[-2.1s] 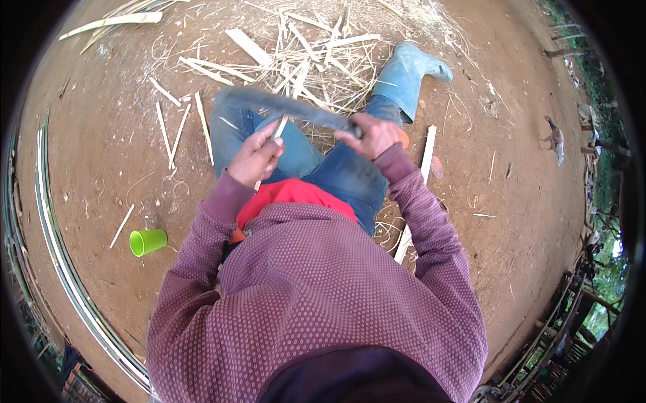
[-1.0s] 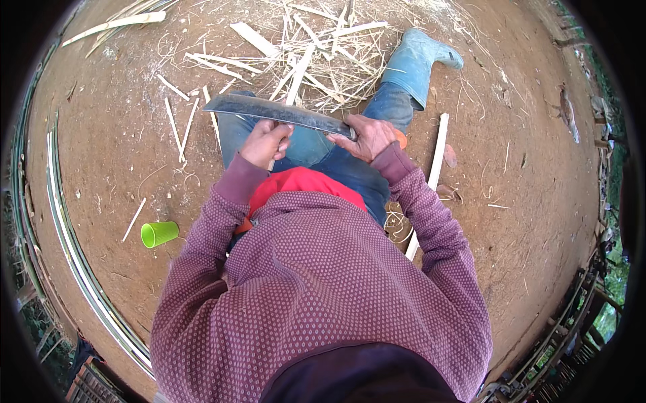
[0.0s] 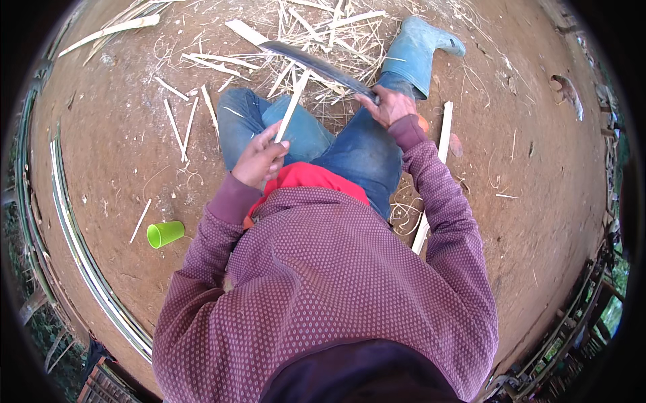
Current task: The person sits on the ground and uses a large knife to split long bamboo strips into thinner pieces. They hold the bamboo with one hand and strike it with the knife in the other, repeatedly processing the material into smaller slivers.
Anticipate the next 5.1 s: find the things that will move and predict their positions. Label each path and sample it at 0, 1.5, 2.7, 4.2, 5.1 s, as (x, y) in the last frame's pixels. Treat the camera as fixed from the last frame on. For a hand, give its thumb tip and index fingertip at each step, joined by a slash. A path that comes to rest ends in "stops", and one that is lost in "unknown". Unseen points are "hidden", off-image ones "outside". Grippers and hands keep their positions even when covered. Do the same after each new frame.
machete with orange handle: (333, 74) (349, 69) (295, 77) (243, 118) (286, 54)
flat bamboo strip: (289, 115) (323, 104) (263, 93) (223, 87) (224, 111)
left hand: (287, 145)/(289, 123) (285, 112)/(283, 103) (259, 122)/(262, 128) (224, 119)/(230, 110) (215, 158)/(227, 142)
right hand: (356, 98)/(374, 97) (383, 112)/(390, 104) (338, 97)/(342, 88) (293, 129)/(297, 118) (322, 82)/(326, 74)

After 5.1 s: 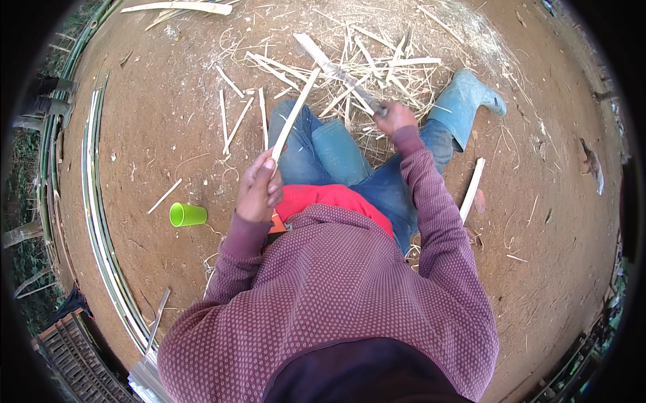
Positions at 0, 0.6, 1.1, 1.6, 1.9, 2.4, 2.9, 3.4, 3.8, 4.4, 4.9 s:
machete with orange handle: (350, 83) (314, 126) (316, 127) (316, 120) (296, 154) (366, 82) (334, 101) (360, 94) (382, 93) (362, 105) (319, 105)
flat bamboo strip: (291, 121) (289, 119) (289, 126) (278, 134) (283, 129) (279, 125) (277, 118) (317, 118) (331, 111) (299, 115) (267, 122)
left hand: (272, 160)/(284, 149) (277, 141)/(298, 137) (279, 152)/(296, 152) (271, 158)/(288, 159) (276, 165)/(287, 170) (283, 156)/(294, 157) (308, 134)/(307, 127) (250, 93)/(259, 85) (292, 76)/(297, 70) (306, 67)/(309, 62) (249, 114)/(252, 109)
right hand: (377, 117)/(382, 112) (354, 150)/(360, 141) (353, 143)/(359, 135) (363, 146)/(366, 139) (341, 167)/(346, 155) (370, 124)/(374, 124) (333, 152)/(337, 149) (367, 152)/(371, 144) (378, 142)/(381, 137) (364, 133)/(370, 139) (339, 136)/(346, 137)

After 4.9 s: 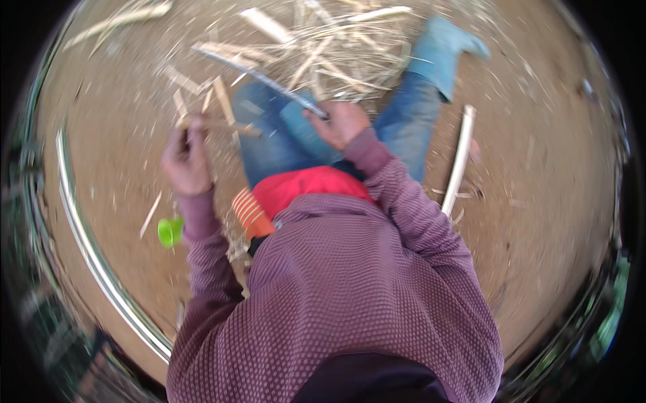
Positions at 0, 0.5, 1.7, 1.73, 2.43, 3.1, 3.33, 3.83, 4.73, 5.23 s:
machete with orange handle: (275, 87) (230, 156) (280, 63) (281, 60) (267, 90) (272, 89) (272, 86) (264, 98) (266, 134) (268, 126)
flat bamboo strip: (220, 126) (217, 163) (207, 86) (211, 84) (225, 91) (220, 96) (200, 106) (184, 134) (201, 155) (204, 149)
left hand: (197, 125)/(199, 117) (202, 178)/(199, 170) (192, 92)/(191, 90) (196, 91)/(195, 88) (216, 99)/(212, 96) (210, 104)/(210, 103) (178, 119)/(181, 119) (143, 143)/(148, 142) (169, 169)/(174, 172) (178, 157)/(174, 151)
right hand: (307, 116)/(315, 114) (275, 162)/(282, 159) (305, 86)/(320, 93) (304, 84)/(318, 90) (292, 96)/(300, 94) (301, 95)/(304, 93) (300, 95)/(305, 92) (296, 116)/(304, 117) (299, 149)/(309, 147) (297, 137)/(305, 135)

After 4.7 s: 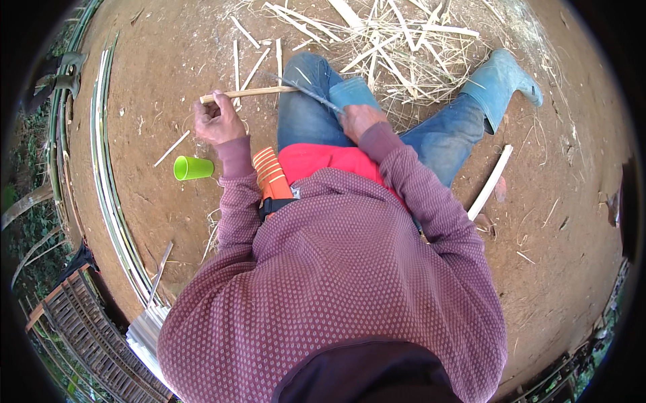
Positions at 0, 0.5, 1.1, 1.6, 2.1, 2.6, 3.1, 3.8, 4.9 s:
machete with orange handle: (315, 97) (319, 91) (317, 97) (319, 92) (322, 100) (270, 92) (284, 75) (313, 55) (424, 79)
flat bamboo strip: (249, 93) (255, 86) (246, 87) (248, 80) (229, 87) (254, 90) (260, 107) (274, 112) (193, 98)
left hand: (215, 94)/(219, 99) (228, 86)/(226, 80) (217, 87)/(214, 82) (265, 80)/(262, 73) (223, 92)/(230, 80) (248, 100)/(254, 96) (254, 121)/(262, 107) (267, 128)/(273, 109) (261, 85)/(256, 88)
right hand: (340, 121)/(350, 123) (342, 111)/(350, 112) (344, 116)/(354, 118) (346, 111)/(354, 111) (340, 119)/(345, 106) (305, 114)/(300, 88) (321, 98)/(318, 75) (337, 85)/(335, 61) (428, 101)/(427, 107)

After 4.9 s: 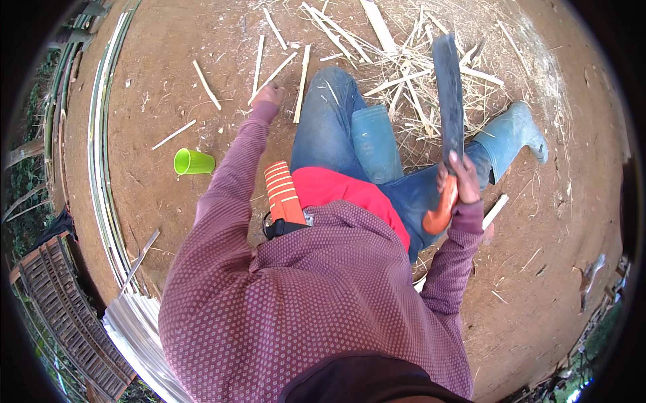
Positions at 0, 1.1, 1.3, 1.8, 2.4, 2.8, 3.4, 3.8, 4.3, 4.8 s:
machete with orange handle: (451, 131) (440, 160) (440, 161) (437, 157) (377, 117) (382, 125) (382, 126) (379, 132) (369, 125) (393, 98)
split forked bamboo strip: (302, 84) (245, 57) (247, 52) (238, 58) (252, 244) (298, 273) (304, 265) (316, 240) (357, 219) (398, 277)
left hand: (281, 87)/(274, 88) (237, 76)/(238, 75) (240, 70)/(245, 72) (258, 63)/(257, 66) (283, 79)/(287, 76) (282, 80)/(296, 80) (288, 91)/(294, 89) (301, 101)/(306, 107) (330, 126)/(335, 127) (325, 146)/(334, 153)
right hand: (449, 154)/(445, 158) (440, 186)/(439, 186) (440, 184)/(439, 185) (432, 183)/(435, 183) (405, 153)/(406, 127) (404, 157)/(408, 134) (404, 159)/(408, 135) (402, 162)/(403, 137) (397, 158)/(397, 130) (421, 126)/(421, 107)

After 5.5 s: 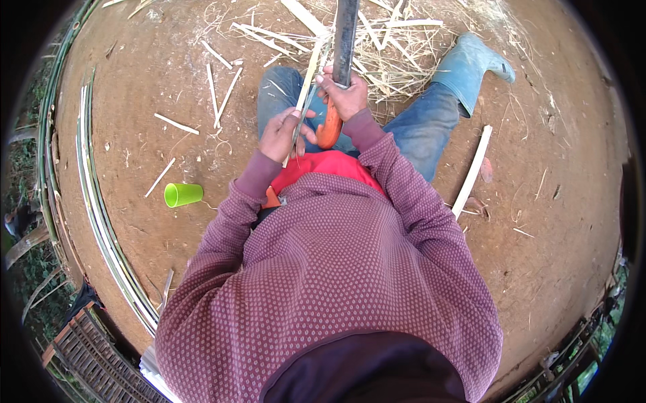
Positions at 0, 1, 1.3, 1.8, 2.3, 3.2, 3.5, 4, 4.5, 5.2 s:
machete with orange handle: (343, 55) (397, 68) (375, 60) (316, 90) (339, 68) (366, 82) (409, 71) (364, 96) (357, 99) (375, 108)
split forked bamboo strip: (305, 99) (356, 95) (325, 83) (313, 74) (310, 84) (334, 80) (334, 78) (342, 64) (351, 75) (355, 75)
left hand: (297, 111)/(313, 115) (334, 117)/(339, 131) (314, 99)/(321, 110) (305, 98)/(311, 104) (296, 107)/(303, 117) (296, 112)/(301, 124) (291, 121)/(294, 131) (325, 103)/(330, 104) (331, 105)/(335, 114) (328, 101)/(334, 110)
right hand: (318, 80)/(324, 74) (374, 70)/(373, 70) (372, 83)/(371, 82) (352, 107)/(346, 88) (374, 90)/(368, 73) (393, 92)/(395, 88) (421, 95)/(423, 90) (393, 122)/(391, 99) (392, 125)/(388, 105) (398, 126)/(400, 112)

